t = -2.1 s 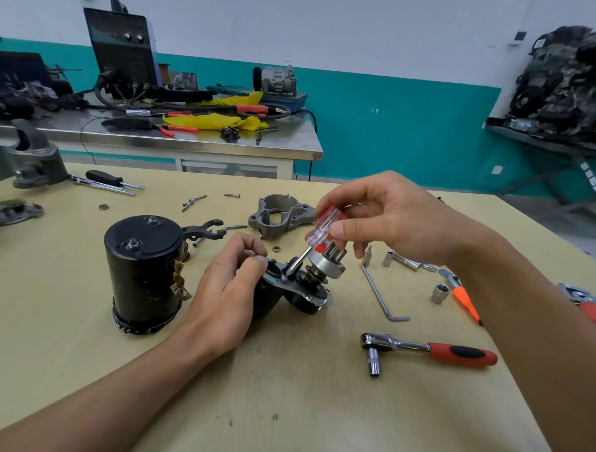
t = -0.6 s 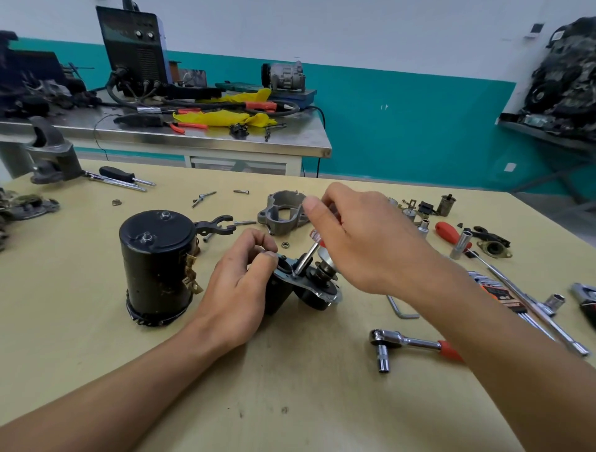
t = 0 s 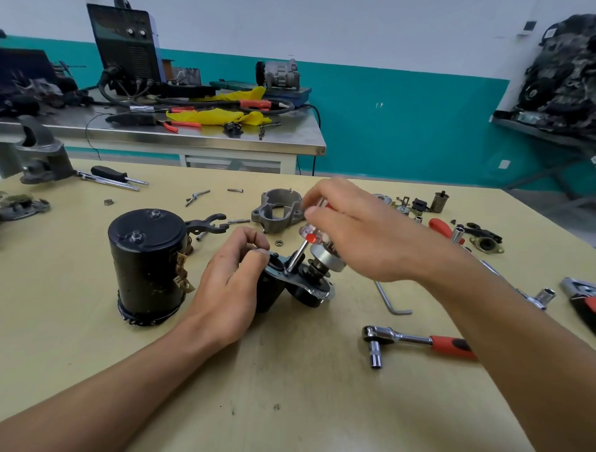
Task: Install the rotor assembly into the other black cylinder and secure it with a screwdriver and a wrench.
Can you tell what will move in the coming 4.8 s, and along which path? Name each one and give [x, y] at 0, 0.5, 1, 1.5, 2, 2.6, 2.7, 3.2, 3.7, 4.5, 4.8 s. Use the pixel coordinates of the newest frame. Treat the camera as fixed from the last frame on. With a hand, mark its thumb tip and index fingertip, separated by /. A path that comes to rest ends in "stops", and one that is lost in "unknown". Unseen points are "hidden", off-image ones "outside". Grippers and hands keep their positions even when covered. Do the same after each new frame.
right hand: [301, 203]/[297, 213] [300, 202]/[294, 209] [302, 223]/[291, 204] [311, 223]/[299, 209] [309, 218]/[316, 221] [304, 203]/[351, 245] [307, 192]/[359, 241] [303, 198]/[340, 240] [304, 213]/[324, 234] [300, 205]/[347, 238] [306, 221]/[310, 229]

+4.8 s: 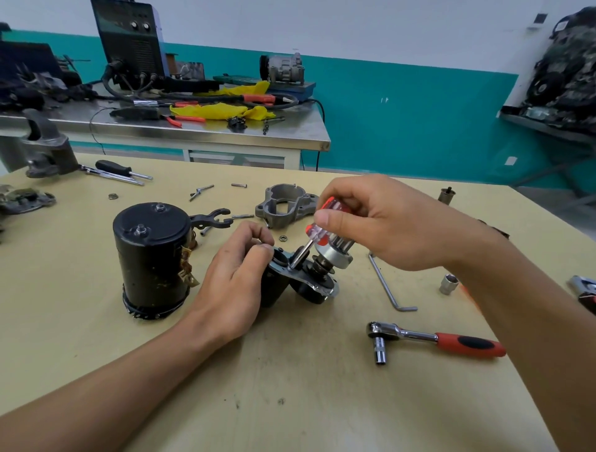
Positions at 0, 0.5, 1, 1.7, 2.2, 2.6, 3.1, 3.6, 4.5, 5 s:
stubby screwdriver with clear red handle: [321, 228] [319, 235] [314, 252] [430, 184] [389, 255] [373, 283] stops
rotor assembly with pinion shaft and black solenoid: [302, 276] [301, 279] [302, 278] [312, 274] [304, 274] [307, 271] [316, 282] [323, 306] stops
ratchet wrench with red and black handle: [436, 338] [436, 338] [436, 338] [436, 338] [436, 338] [436, 338] [487, 330] [451, 303] [489, 288] [475, 289]
chrome hex socket: [380, 353] [380, 353] [380, 353] [380, 353] [380, 353] [380, 353] [411, 291] [394, 242] [371, 242] [360, 242]
left hand: [264, 245]/[276, 248] [265, 248]/[276, 248] [269, 248]/[292, 251] [279, 266]/[296, 256] [269, 261]/[298, 248] [269, 248]/[296, 249] [321, 305]/[311, 250] [378, 254]/[352, 229] [356, 246]/[359, 237] [381, 243]/[379, 237]
right hand: [311, 216]/[314, 224] [308, 202]/[343, 240] [308, 199]/[339, 236] [430, 150]/[426, 192] [362, 253]/[367, 252] [386, 324]/[387, 301] [417, 290]/[415, 291] [399, 249]/[410, 254] [456, 216]/[463, 207] [433, 228]/[440, 232]

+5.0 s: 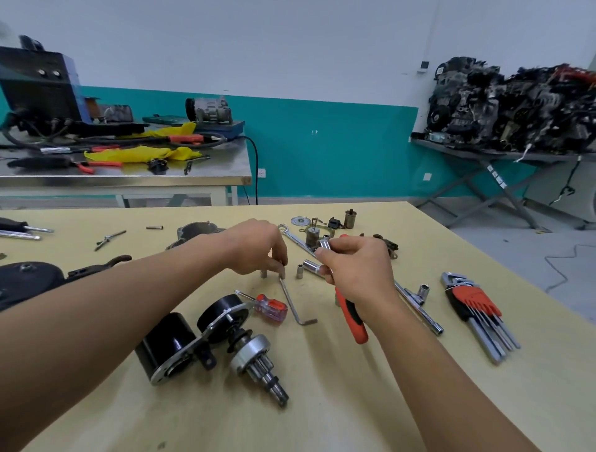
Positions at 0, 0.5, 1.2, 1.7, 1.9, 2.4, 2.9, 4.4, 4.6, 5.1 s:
rotor assembly with pinion shaft and black solenoid: [214, 339] [214, 339] [214, 339] [214, 339] [212, 328] [195, 320] [190, 322] [197, 307] [190, 301] [189, 305]
ratchet wrench with red and black handle: [344, 298] [331, 280] [310, 275] [309, 291] [295, 311] [257, 367] [254, 365] [218, 272] [223, 342] [206, 277]
chrome screwdriver-bit socket: [281, 271] [296, 223] [279, 215] [277, 241] [252, 257] [205, 321] [206, 320] [204, 334] [195, 327] [181, 340]
left hand: [286, 268]/[286, 262] [286, 223]/[294, 222] [267, 219]/[282, 220] [185, 412]/[219, 284] [196, 374]/[214, 283] [207, 347]/[182, 282] [207, 348]/[195, 310] [210, 335]/[210, 316] [196, 325]/[202, 317] [199, 337]/[207, 317]
right hand: [316, 249]/[315, 253] [315, 227]/[316, 223] [294, 226]/[307, 198] [291, 240]/[288, 220] [270, 258]/[257, 253] [224, 309]/[214, 307] [224, 309]/[213, 308] [216, 311]/[209, 322] [213, 341]/[193, 321] [202, 337]/[191, 329]

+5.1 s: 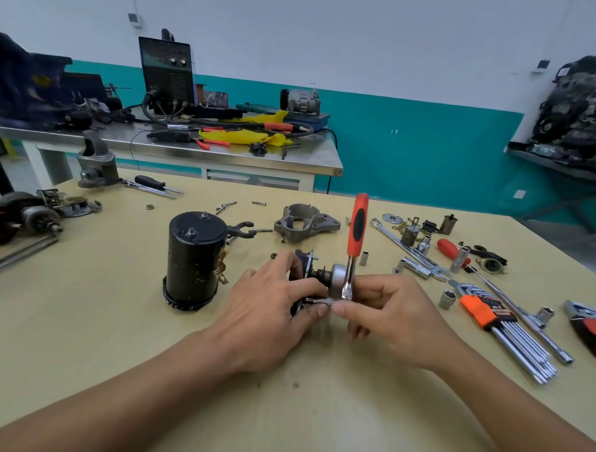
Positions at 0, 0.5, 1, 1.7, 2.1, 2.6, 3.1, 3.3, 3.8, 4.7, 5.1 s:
rotor assembly with pinion shaft and black solenoid: [310, 274] [309, 274] [309, 275] [307, 275] [309, 276] [309, 277] [305, 285] [304, 283] [305, 285] [303, 291] [304, 291]
ratchet wrench with red and black handle: [354, 250] [349, 263] [351, 261] [349, 262] [354, 268] [346, 333] [346, 336] [352, 267] [358, 264] [349, 265] [349, 268]
left hand: [329, 303]/[330, 288] [330, 307]/[327, 291] [330, 308]/[323, 294] [330, 308]/[325, 294] [331, 305]/[322, 296] [328, 303]/[318, 295] [332, 327]/[316, 279] [330, 331]/[314, 254] [320, 323]/[309, 261] [301, 354]/[314, 255] [302, 355]/[308, 276]
right hand: [332, 304]/[324, 294] [328, 295]/[329, 323] [331, 293]/[328, 323] [329, 291]/[322, 322] [323, 307]/[318, 313] [320, 321]/[314, 306] [325, 317]/[325, 304] [325, 297]/[333, 322] [330, 296]/[329, 311] [337, 273]/[334, 312] [331, 286]/[330, 304]

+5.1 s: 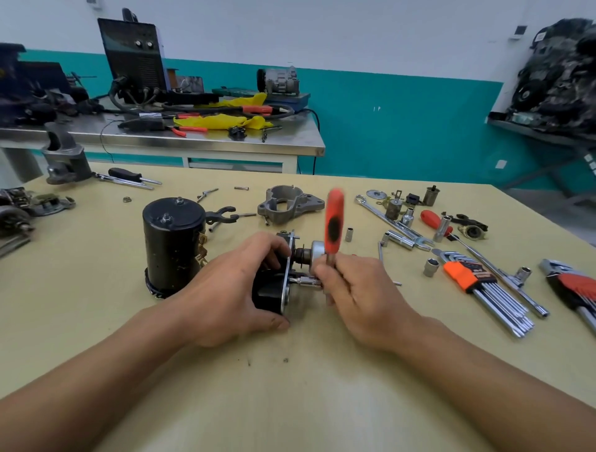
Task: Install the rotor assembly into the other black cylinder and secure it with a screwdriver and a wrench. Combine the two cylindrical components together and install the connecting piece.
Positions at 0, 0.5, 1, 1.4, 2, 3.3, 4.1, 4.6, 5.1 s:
rotor assembly with pinion shaft and black solenoid: [289, 269] [294, 267] [301, 265] [299, 264] [302, 265] [288, 252] [290, 263] [292, 283] [312, 260]
ratchet wrench with red and black handle: [332, 242] [338, 232] [350, 242] [350, 226] [352, 231] [406, 260] hidden hidden [412, 261]
large black cylindrical motor housing: [174, 245] [174, 245] [174, 245] [174, 245] [174, 245] [174, 245] [174, 245] [205, 193] [236, 140]
chrome screwdriver-bit socket: [305, 281] [316, 281] [321, 278] [322, 274] [318, 277] [409, 308] hidden hidden [412, 302]
left hand: [291, 331]/[292, 254] [301, 331]/[307, 269] [302, 324]/[308, 258] [306, 321]/[309, 267] [311, 321]/[314, 258] [299, 279]/[289, 230] [285, 252]/[296, 240] [303, 276]/[293, 292] [316, 296]/[321, 249]
right hand: [315, 261]/[316, 280] [325, 239]/[317, 277] [328, 259]/[324, 270] [328, 237]/[317, 269] [329, 241]/[327, 275] [402, 267]/[418, 284] [174, 181]/[180, 179] unknown

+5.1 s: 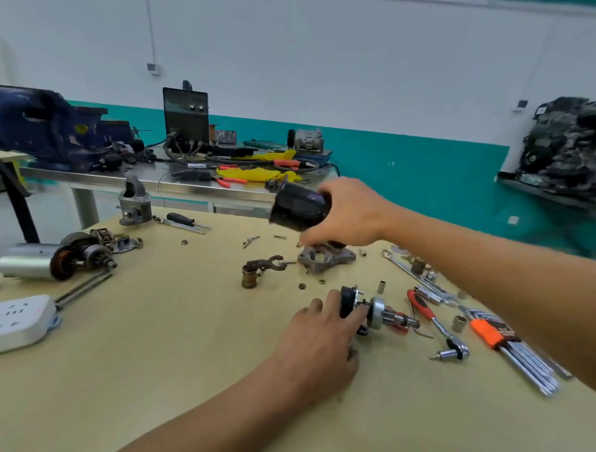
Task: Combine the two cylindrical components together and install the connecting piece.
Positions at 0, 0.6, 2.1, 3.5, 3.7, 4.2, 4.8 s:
rotor assembly with pinion shaft and black solenoid: [359, 310] [319, 284] [294, 259] [329, 279] [332, 280] stops
large black cylindrical motor housing: [303, 209] [409, 310] [329, 306] [334, 325] stops
left hand: [362, 342]/[366, 300] [302, 272]/[312, 261] [274, 262]/[298, 254] [334, 273]/[332, 266] [336, 281]/[340, 271] [330, 285]/[340, 273] [332, 286]/[339, 275]
right hand: [294, 240]/[307, 211] [375, 319]/[400, 286] [310, 316]/[316, 277] [315, 334]/[319, 291] [316, 335]/[318, 291] [318, 335]/[318, 291] [317, 336]/[315, 296]

